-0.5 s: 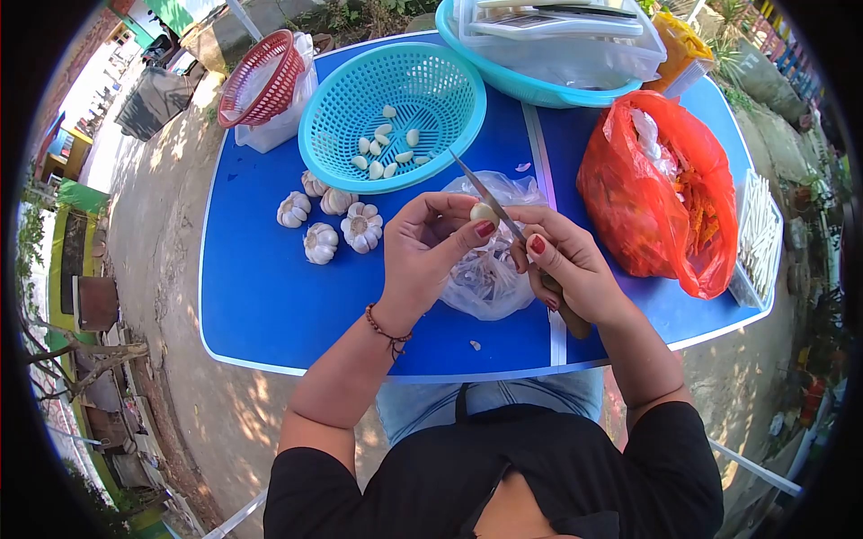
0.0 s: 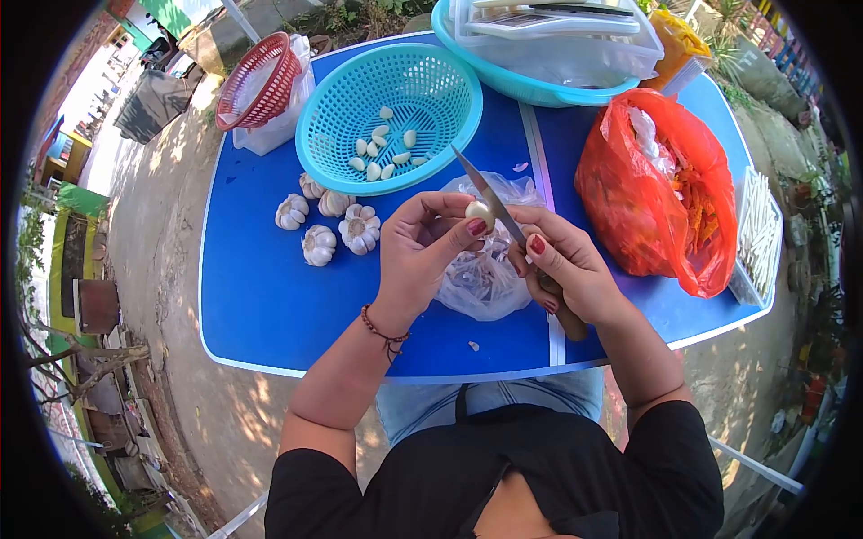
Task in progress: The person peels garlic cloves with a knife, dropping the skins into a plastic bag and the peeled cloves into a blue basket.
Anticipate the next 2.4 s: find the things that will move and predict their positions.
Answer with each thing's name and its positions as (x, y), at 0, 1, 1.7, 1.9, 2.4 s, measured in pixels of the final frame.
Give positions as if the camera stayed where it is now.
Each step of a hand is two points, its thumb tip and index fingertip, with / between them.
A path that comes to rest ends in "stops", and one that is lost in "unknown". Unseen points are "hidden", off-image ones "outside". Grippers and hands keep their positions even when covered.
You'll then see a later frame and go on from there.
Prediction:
left hand: (475, 226)/(467, 201) (463, 213)/(464, 198) (468, 221)/(463, 208) (464, 214)/(464, 206) (455, 209)/(461, 185)

